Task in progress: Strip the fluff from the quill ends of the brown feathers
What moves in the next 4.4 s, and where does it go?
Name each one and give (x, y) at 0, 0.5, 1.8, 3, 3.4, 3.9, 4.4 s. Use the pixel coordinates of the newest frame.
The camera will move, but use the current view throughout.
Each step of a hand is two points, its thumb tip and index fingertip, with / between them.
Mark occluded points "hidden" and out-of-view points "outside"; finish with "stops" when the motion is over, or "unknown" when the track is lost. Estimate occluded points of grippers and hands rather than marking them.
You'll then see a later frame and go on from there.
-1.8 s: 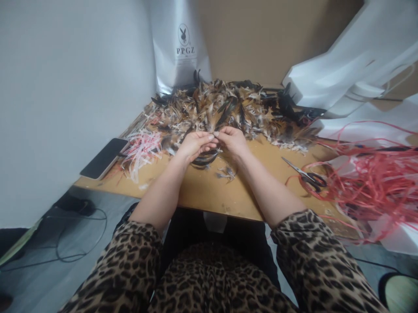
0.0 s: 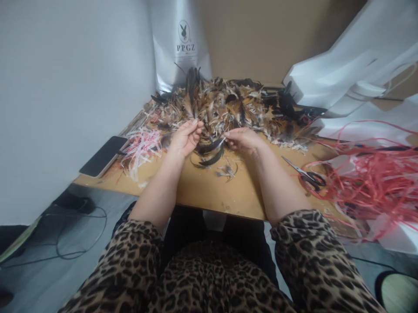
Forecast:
bunch of brown feathers: (191, 96) (212, 104) (206, 105) (201, 98) (195, 98) (189, 99) (195, 99)
dark curved feather: (215, 156) (219, 129) (211, 115) (205, 105) hidden hidden hidden
tuft of pale fluff: hidden hidden hidden hidden (209, 132) (228, 114) hidden
left hand: (198, 123)/(197, 122) (211, 131)/(209, 132) (210, 134)/(210, 133) (211, 128)/(206, 129) (206, 126)/(201, 126) (202, 125)/(198, 125) (206, 127)/(202, 127)
right hand: (223, 133)/(225, 136) (228, 122)/(231, 124) (217, 131)/(216, 132) (208, 135)/(212, 138) (215, 129)/(216, 129) (233, 116)/(237, 122) (236, 117)/(234, 114)

